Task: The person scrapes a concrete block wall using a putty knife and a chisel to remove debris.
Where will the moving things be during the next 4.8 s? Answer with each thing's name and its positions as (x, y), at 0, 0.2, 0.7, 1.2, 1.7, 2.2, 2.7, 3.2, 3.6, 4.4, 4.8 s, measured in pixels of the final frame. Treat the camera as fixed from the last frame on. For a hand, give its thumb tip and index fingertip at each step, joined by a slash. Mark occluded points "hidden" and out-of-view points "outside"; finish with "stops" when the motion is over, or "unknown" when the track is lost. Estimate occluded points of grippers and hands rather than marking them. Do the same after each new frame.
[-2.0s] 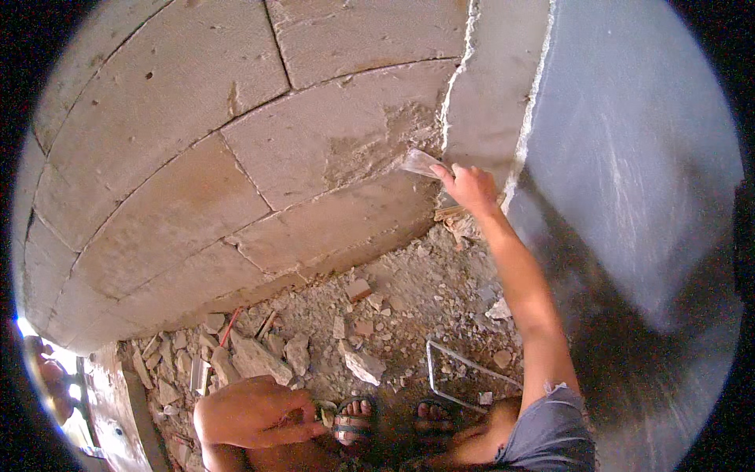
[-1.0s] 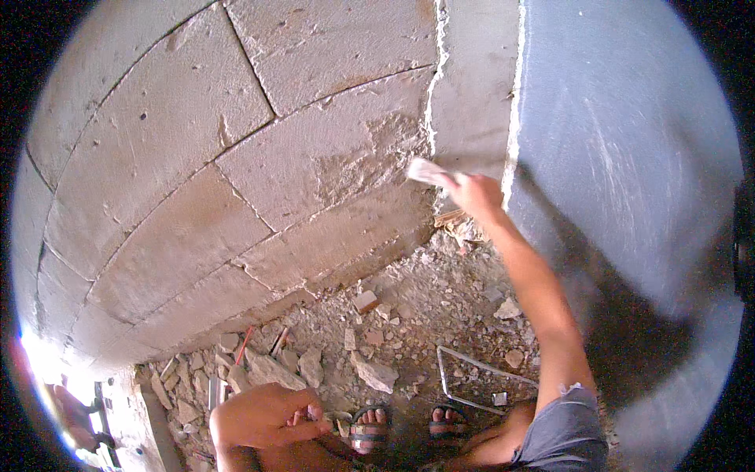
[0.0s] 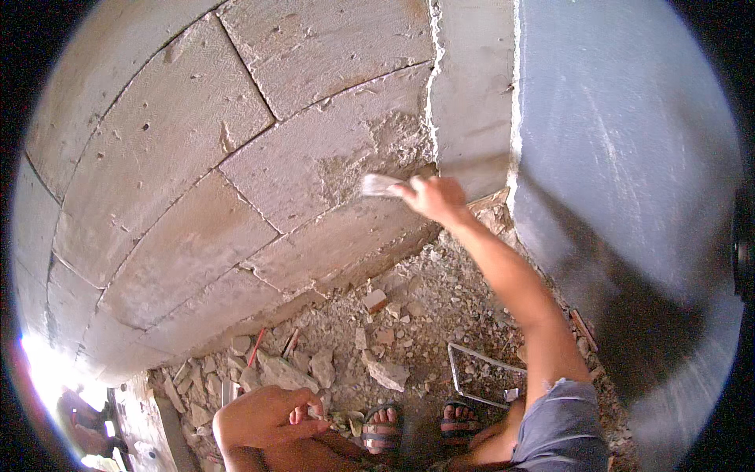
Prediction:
putty knife with green handle: (394, 189) (438, 178) (407, 182) (367, 188) (403, 182) (356, 200) (400, 190) (425, 182) (438, 165) (461, 150) (480, 137)
left hand: (325, 427)/(317, 412) (321, 432)/(316, 416) (325, 427)/(317, 412) (333, 431)/(324, 410) (334, 436)/(329, 418) (344, 438)/(339, 417) (335, 439)/(332, 420) (326, 429)/(318, 412) stops
right hand: (397, 191)/(423, 197) (435, 180)/(458, 187) (407, 188)/(432, 194) (369, 188)/(397, 194) (407, 186)/(432, 192) (360, 202)/(386, 199) (402, 193)/(426, 200) (430, 196)/(432, 188) (443, 183)/(448, 149) (458, 170)/(472, 139) (469, 163)/(496, 136)

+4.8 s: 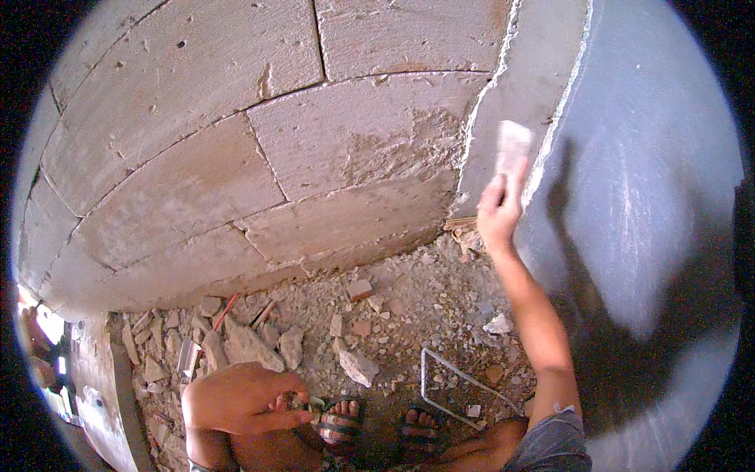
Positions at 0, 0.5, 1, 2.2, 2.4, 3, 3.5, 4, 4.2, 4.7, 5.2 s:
putty knife with green handle: (510, 158) (468, 170) (468, 167) (497, 154) (469, 161) (492, 153) (506, 142) (463, 171) (474, 152) (491, 142) (510, 147)
right hand: (493, 179)/(524, 161) (465, 187)/(482, 156) (467, 184)/(481, 154) (476, 178)/(494, 148) (466, 177)/(475, 149) (477, 175)/(495, 144) (484, 168)/(507, 138) (461, 194)/(474, 161) (471, 176)/(485, 140) (485, 163)/(495, 136) (489, 169)/(513, 139)

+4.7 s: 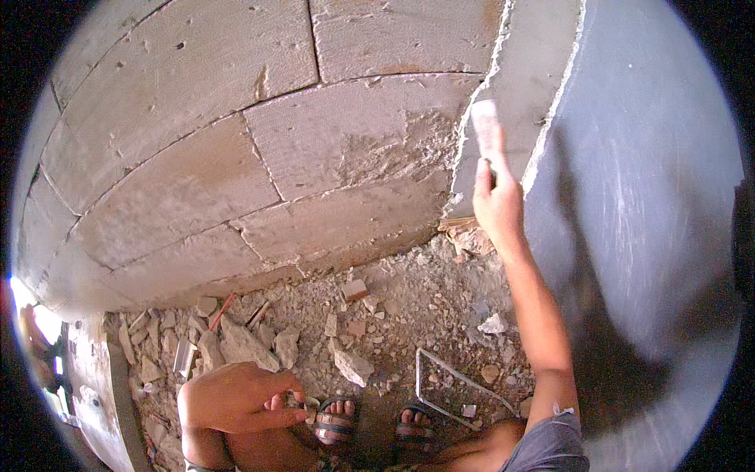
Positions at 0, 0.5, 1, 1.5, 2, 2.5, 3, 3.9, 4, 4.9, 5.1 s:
putty knife with green handle: (490, 142) (508, 147) (471, 156) (458, 179) (460, 180) (475, 174) (497, 168) (479, 176) (447, 183) (450, 174) (469, 155)
right hand: (483, 162)/(494, 136) (487, 169)/(512, 139) (460, 183)/(482, 150) (455, 202)/(465, 165) (458, 199)/(472, 165) (469, 193)/(483, 166) (478, 185)/(498, 164) (463, 194)/(480, 174) (444, 197)/(458, 173) (449, 197)/(460, 167) (464, 178)/(480, 145)

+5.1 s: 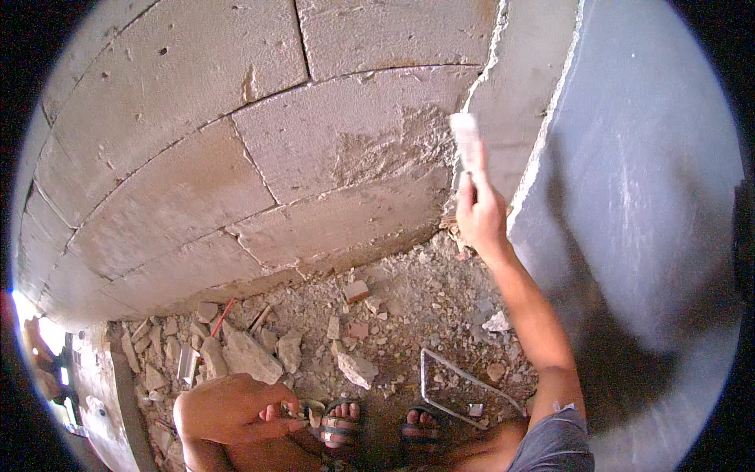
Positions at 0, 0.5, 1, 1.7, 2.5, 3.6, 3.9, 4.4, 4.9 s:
putty knife with green handle: (470, 153) (512, 141) (495, 153) (485, 150) (480, 154) (466, 157) (463, 166) (464, 149) (458, 166)
right hand: (465, 177)/(481, 142) (494, 167)/(527, 140) (477, 176)/(504, 146) (481, 172)/(498, 141) (477, 177)/(489, 149) (466, 182)/(479, 144) (463, 191)/(477, 154) (460, 182)/(468, 145) (450, 193)/(464, 161)

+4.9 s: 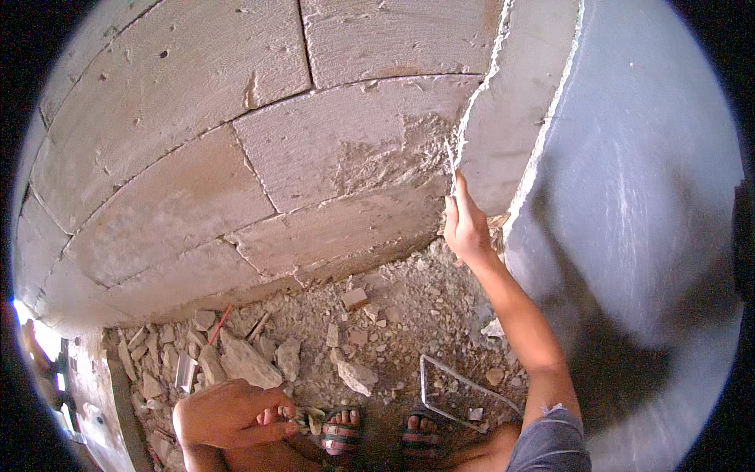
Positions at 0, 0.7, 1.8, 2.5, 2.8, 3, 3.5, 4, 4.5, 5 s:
putty knife with green handle: (453, 173) (465, 168) (494, 160) (473, 164) (449, 177) (518, 165) (465, 183) (478, 217) (469, 213) (480, 123)
small metal hand tool: (302, 417) (305, 418) (305, 420) (306, 419) (306, 420) (305, 419) (311, 402) (304, 396) (303, 421) (315, 408)
left hand: (293, 434)/(286, 417) (296, 434)/(289, 416) (301, 437)/(295, 416) (300, 434)/(295, 413) (301, 431)/(294, 411) (303, 437)/(297, 420) (315, 432)/(309, 410) (320, 420)/(316, 402) (314, 440)/(307, 421) (313, 425)/(308, 405)
right hand: (445, 201)/(459, 169) (468, 186)/(470, 187) (476, 176)/(471, 178) (459, 184)/(459, 187) (450, 189)/(456, 194) (488, 173)/(478, 178) (472, 206)/(473, 175) (491, 220)/(488, 200) (478, 154)/(475, 170) (488, 95)/(485, 115)

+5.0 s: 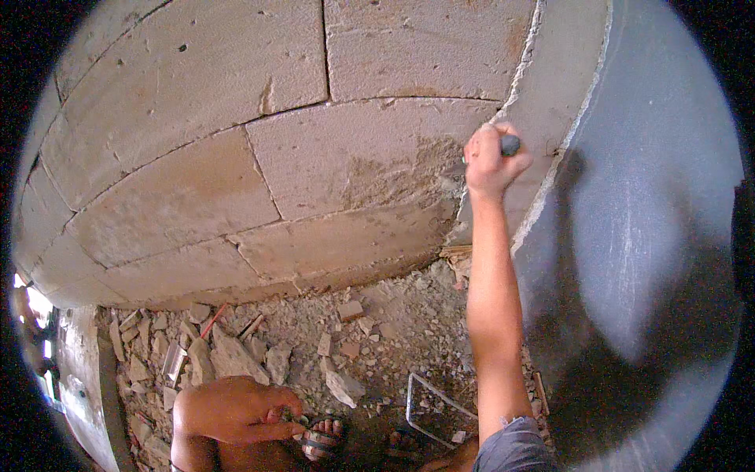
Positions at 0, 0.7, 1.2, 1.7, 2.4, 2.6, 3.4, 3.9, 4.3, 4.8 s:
putty knife with green handle: (486, 150) (476, 158) (475, 161) (475, 160) (520, 149) (472, 162) (490, 159) (502, 156) (487, 160) (503, 159)
right hand: (498, 122)/(492, 142) (502, 125)/(503, 145) (500, 124)/(497, 144) (497, 119)/(496, 144) (557, 118)/(540, 142) (492, 121)/(494, 145) (520, 138)/(517, 162) (531, 125)/(522, 152) (516, 124)/(514, 147) (531, 128)/(526, 149)

